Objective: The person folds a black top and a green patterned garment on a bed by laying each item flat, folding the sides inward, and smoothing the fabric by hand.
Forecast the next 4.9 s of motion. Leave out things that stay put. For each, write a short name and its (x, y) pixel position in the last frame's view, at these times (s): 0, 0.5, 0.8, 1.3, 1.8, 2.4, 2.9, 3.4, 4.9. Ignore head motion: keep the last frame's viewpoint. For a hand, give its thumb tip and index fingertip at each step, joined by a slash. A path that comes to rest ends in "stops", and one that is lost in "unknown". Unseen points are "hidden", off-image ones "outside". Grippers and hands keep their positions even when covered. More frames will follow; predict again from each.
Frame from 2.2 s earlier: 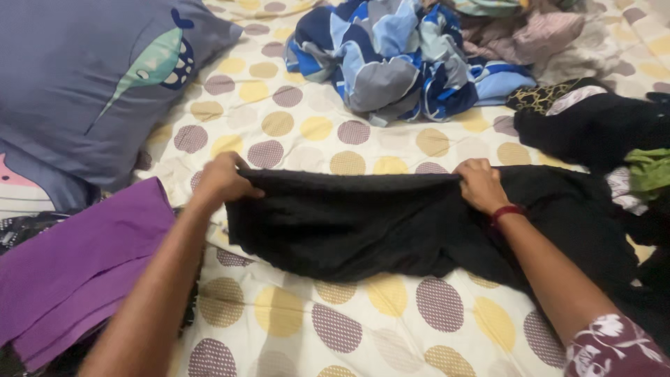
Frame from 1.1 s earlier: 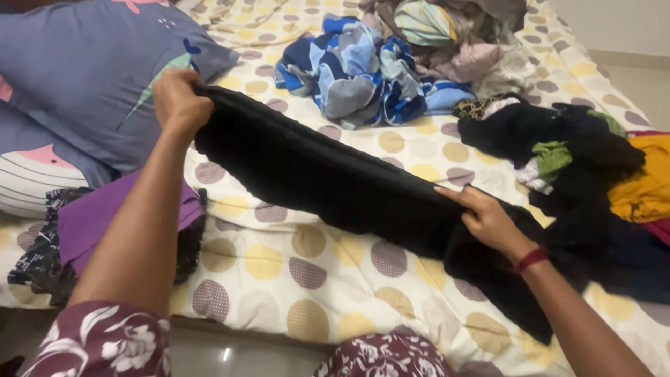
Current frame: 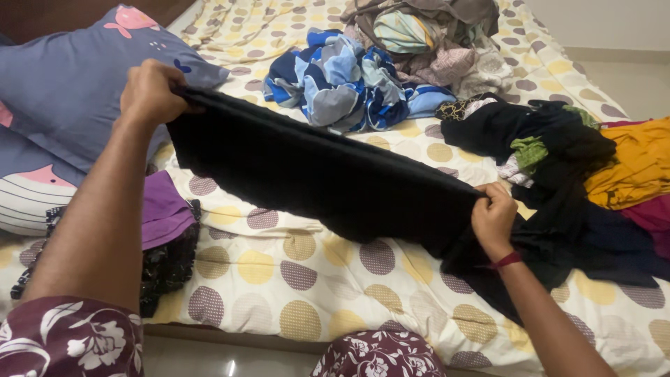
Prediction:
black garment: (366, 191) (379, 196) (368, 195) (364, 187) (374, 105) (360, 201) (352, 196) (335, 211) (349, 217)
left hand: (200, 110)/(186, 87) (208, 131)/(208, 115) (198, 98)/(206, 91) (211, 75)/(214, 65) (180, 69)/(172, 59) (231, 186)/(216, 180) (387, 235)/(392, 228) (334, 257)/(346, 242) (365, 252)/(377, 218)
right hand: (486, 199)/(479, 190) (498, 177)/(495, 161) (475, 216)/(471, 209) (451, 226)/(448, 214) (489, 133)/(490, 120) (393, 250)/(385, 240) (401, 235)/(407, 223) (490, 220)/(482, 219) (440, 208)/(436, 191)

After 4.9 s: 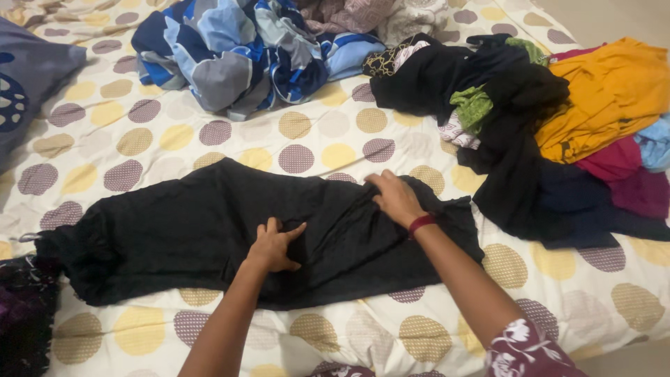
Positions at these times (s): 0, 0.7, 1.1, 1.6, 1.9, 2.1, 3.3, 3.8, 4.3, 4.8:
black garment: (267, 232) (256, 233) (258, 243) (249, 240) (249, 240) (249, 241) (245, 263) (283, 224) (291, 223) (313, 203)
left hand: (295, 270)/(305, 224) (293, 272)/(300, 225) (435, 290)/(425, 261) (382, 234)/(372, 228) (379, 238)/(381, 233) (376, 232)/(376, 236) (432, 277)/(431, 213) (304, 263)/(308, 251) (272, 268)/(274, 262) (137, 250)/(137, 234)
right hand: (376, 201)/(368, 181) (475, 266)/(478, 254) (454, 228)/(449, 218) (417, 227)/(425, 217) (413, 229)/(427, 217) (425, 233)/(430, 226) (481, 198)/(476, 186) (569, 152)/(568, 136) (586, 140)/(588, 132) (582, 136)/(579, 118)

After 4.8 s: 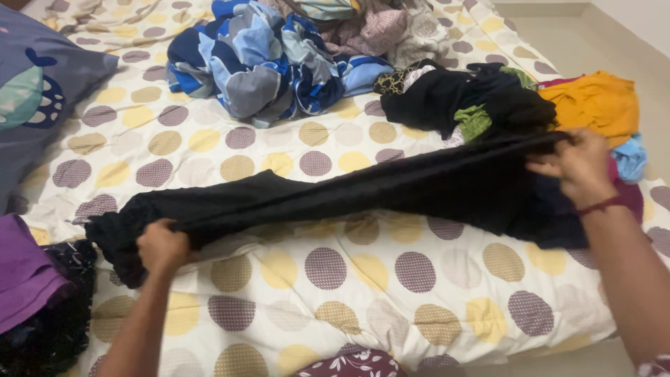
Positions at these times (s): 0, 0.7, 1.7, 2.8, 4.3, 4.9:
black garment: (335, 197) (319, 195) (331, 242) (341, 240) (328, 250) (326, 250)
left hand: (175, 234)/(174, 221) (123, 254)/(125, 229) (146, 246)/(95, 237) (143, 198)/(140, 195) (355, 203)/(337, 173) (385, 241)/(384, 203)
right hand: (557, 148)/(554, 133) (534, 185)/(522, 173) (305, 246)/(300, 218) (302, 245)/(298, 218) (369, 186)/(341, 199) (428, 251)/(419, 233)

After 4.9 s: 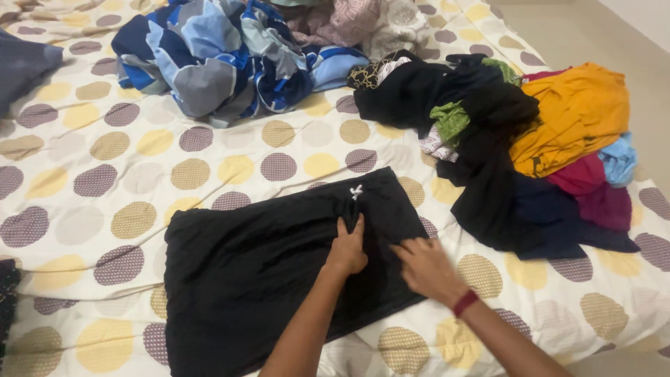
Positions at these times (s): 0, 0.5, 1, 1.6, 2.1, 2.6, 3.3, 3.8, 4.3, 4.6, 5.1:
black garment: (293, 267) (303, 263) (303, 265) (301, 267) (300, 266) (299, 264) (315, 267) (321, 265) (320, 266) (323, 265) (307, 260)
left hand: (359, 256)/(359, 212) (365, 258)/(366, 213) (363, 255)/(366, 214) (361, 253)/(363, 212) (360, 255)/(363, 212) (359, 254)/(362, 211) (394, 219)/(381, 205) (217, 225)/(207, 219) (189, 212)/(185, 215) (199, 216)/(194, 216) (182, 198)/(179, 197)
right hand: (406, 269)/(395, 248) (392, 177)/(394, 178) (379, 174)/(374, 169) (377, 180)/(387, 182) (384, 220)/(380, 209) (439, 244)/(446, 224) (420, 204)/(419, 210) (406, 218)/(404, 208) (404, 218)/(411, 202) (294, 281)/(293, 262) (202, 362)/(182, 354)

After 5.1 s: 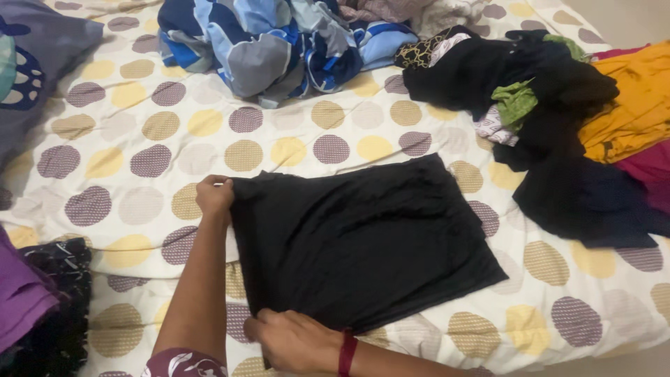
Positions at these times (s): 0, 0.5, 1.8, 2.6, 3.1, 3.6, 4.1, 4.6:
black garment: (361, 246) (342, 252) (342, 248) (333, 252) (334, 248) (336, 248) (340, 244) (363, 242)
left hand: (230, 182)/(227, 181) (222, 201)/(217, 203) (329, 245)/(304, 208) (279, 268)/(248, 224) (279, 268)/(247, 225) (223, 246)/(200, 231) (220, 199)/(202, 182) (238, 155)/(243, 150)
right hand: (276, 344)/(255, 336) (222, 329)/(225, 322) (375, 216)/(389, 186) (301, 235)/(301, 200) (373, 209)/(383, 178) (370, 204)/(378, 174) outside/(219, 350) (285, 300)/(290, 288)

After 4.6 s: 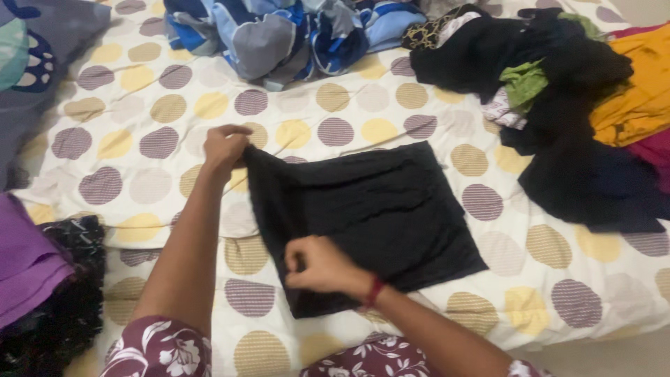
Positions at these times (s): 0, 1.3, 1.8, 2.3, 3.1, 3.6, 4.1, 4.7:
black garment: (366, 225) (404, 218) (401, 218) (403, 219) (332, 193) (212, 227) (8, 293) outside
left hand: (244, 140)/(249, 134) (386, 195)/(384, 179) (350, 192)/(322, 184) (376, 216)/(373, 211) (269, 177)/(266, 168) (128, 238)/(100, 220) outside outside
right hand: (289, 280)/(294, 268) (430, 220)/(444, 193) (449, 209)/(467, 196) (425, 205)/(431, 203) (382, 203)/(390, 136) (275, 207)/(277, 163) (64, 217)/(95, 182) outside/(20, 221)

